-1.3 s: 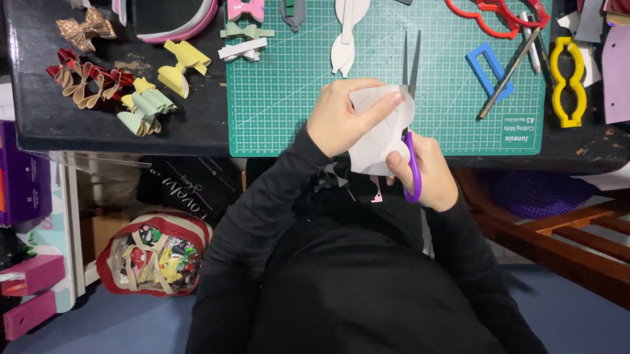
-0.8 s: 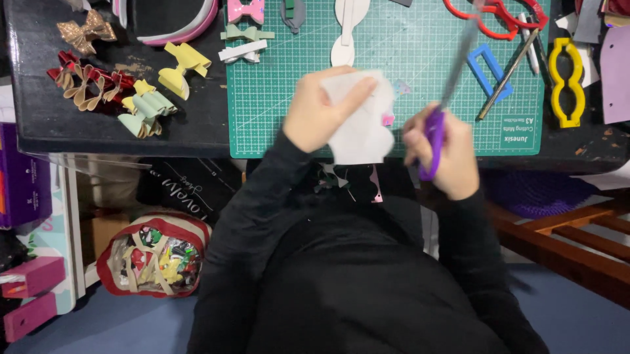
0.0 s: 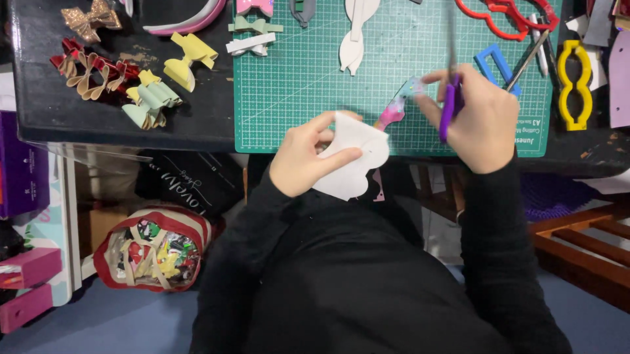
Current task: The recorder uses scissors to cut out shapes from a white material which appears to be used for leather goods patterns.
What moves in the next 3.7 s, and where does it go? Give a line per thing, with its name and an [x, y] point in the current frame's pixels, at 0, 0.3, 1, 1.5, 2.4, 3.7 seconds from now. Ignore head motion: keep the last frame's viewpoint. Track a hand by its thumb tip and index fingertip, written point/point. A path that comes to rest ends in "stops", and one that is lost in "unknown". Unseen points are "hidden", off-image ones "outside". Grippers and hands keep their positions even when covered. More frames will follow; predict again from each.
purple-handled scissors: [452, 77] [420, 116] [394, 129] [436, 116] [478, 82] [437, 139]
white sheet with scalloped edge: [354, 159] [352, 168] [308, 104] [324, 103] [348, 102] [373, 113]
pink, yellow and blue offcut strip: [396, 108] [396, 109] [399, 105] [409, 128] [438, 94] [441, 101]
left hand: [358, 154]/[357, 119] [352, 138]/[367, 111] [317, 126]/[316, 115] [327, 136]/[317, 100] [342, 141]/[331, 90] [363, 136]/[350, 95]
right hand: [413, 101]/[434, 89] [383, 152]/[400, 133] [365, 135]/[389, 126] [426, 127]/[440, 115] [437, 112]/[465, 103] [423, 160]/[439, 131]

